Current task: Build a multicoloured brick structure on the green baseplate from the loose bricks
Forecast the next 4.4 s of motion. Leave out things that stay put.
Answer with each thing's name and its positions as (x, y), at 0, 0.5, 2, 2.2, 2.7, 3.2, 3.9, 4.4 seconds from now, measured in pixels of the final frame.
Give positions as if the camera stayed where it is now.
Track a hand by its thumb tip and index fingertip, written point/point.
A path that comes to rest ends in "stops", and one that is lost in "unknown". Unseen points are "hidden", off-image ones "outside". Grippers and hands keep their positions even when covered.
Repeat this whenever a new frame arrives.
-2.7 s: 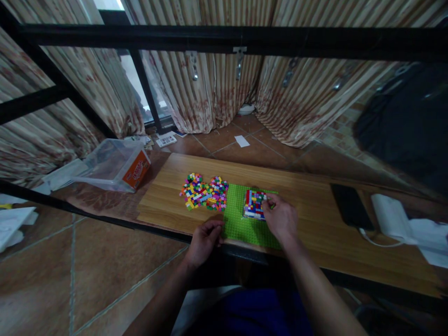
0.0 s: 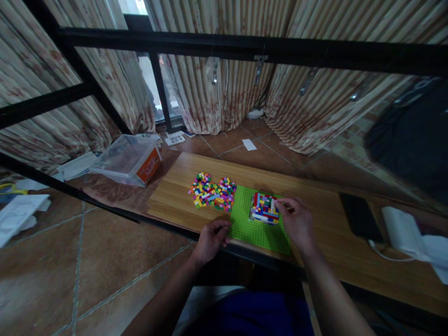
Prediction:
right hand: (277, 201)/(275, 204) (274, 200)/(271, 203) (273, 200)/(273, 202) (273, 200)/(273, 202) (272, 200)/(273, 203) (273, 199)/(273, 203) (230, 212)/(227, 209) (233, 211)/(226, 209)

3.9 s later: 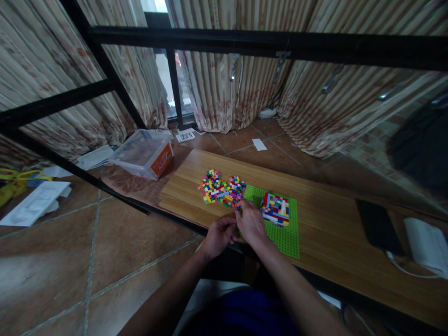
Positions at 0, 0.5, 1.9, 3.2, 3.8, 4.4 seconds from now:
small dark brick: hidden (236, 206) (280, 201) (283, 201) hidden hidden
right hand: (239, 210)/(235, 207) (242, 210)/(235, 206) (283, 204)/(279, 202) (282, 202)/(282, 199) (270, 205)/(267, 201) (228, 198)/(226, 199)

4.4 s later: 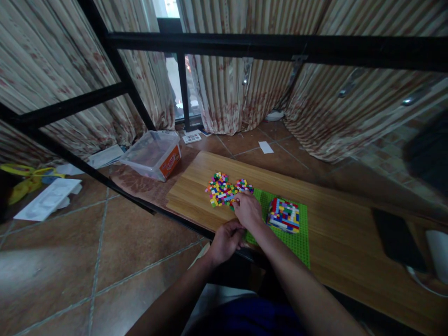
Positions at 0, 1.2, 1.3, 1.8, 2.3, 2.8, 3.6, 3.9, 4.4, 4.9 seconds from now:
small yellow brick: hidden (313, 218) (309, 216) (297, 207) (296, 208) (295, 206) hidden hidden hidden hidden
right hand: (236, 202)/(233, 202) (309, 218)/(307, 219) (307, 217)/(304, 217) (297, 209)/(295, 208) (294, 208)/(293, 212) (298, 206)/(294, 211) (301, 207)/(297, 214) (310, 210)/(304, 216) (239, 201)/(233, 201) (234, 200)/(233, 199)

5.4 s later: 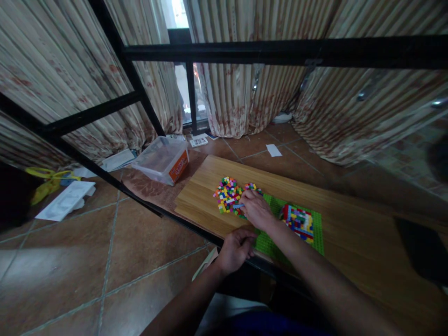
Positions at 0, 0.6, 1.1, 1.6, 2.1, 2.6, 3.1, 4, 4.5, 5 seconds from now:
long light blue brick: (239, 206) (322, 217) (315, 219) (314, 219) stops
left hand: (254, 239)/(258, 239) (257, 238)/(256, 237) (258, 237)/(256, 236) (258, 237)/(256, 237) (257, 238)/(256, 237) (257, 238)/(256, 236) (256, 237)/(255, 236) (329, 251)/(314, 213) (321, 245)/(314, 215) (249, 205)/(251, 208)
right hand: (242, 208)/(240, 208) (320, 221)/(315, 216) (316, 219)/(310, 221) (318, 215)/(311, 220) (313, 213)/(308, 218) (314, 215)/(307, 218) (335, 219)/(324, 223) (346, 234)/(337, 231) stops

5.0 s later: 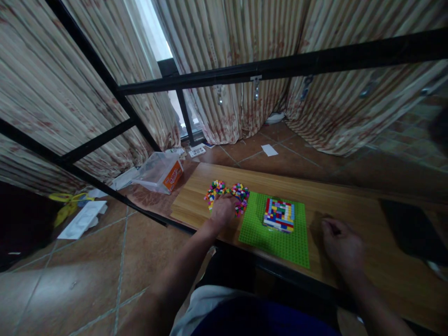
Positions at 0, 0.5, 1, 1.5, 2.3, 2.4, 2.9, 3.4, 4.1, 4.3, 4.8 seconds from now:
left hand: (236, 204)/(239, 206) (241, 202)/(240, 205) (280, 215)/(281, 218) (280, 209)/(279, 213) (279, 217)/(280, 216) (280, 217)/(281, 216) (241, 219)/(245, 214) (240, 219)/(240, 215) (241, 210)/(241, 209) (239, 210)/(241, 209) (243, 208)/(243, 209)

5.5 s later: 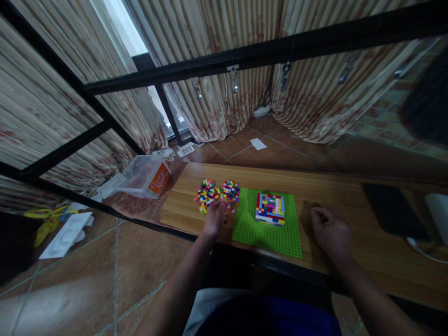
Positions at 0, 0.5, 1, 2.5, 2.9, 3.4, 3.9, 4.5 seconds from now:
small magenta brick: hidden hidden (225, 199) (249, 199) (255, 207) (270, 206) (270, 204) (264, 197)
left hand: (227, 200)/(228, 210) (225, 202)/(225, 203) (225, 201)/(228, 208) (250, 203)/(252, 201) (257, 208)/(253, 206) (265, 205)/(268, 204) (267, 205)/(269, 202) (261, 200)/(263, 195)

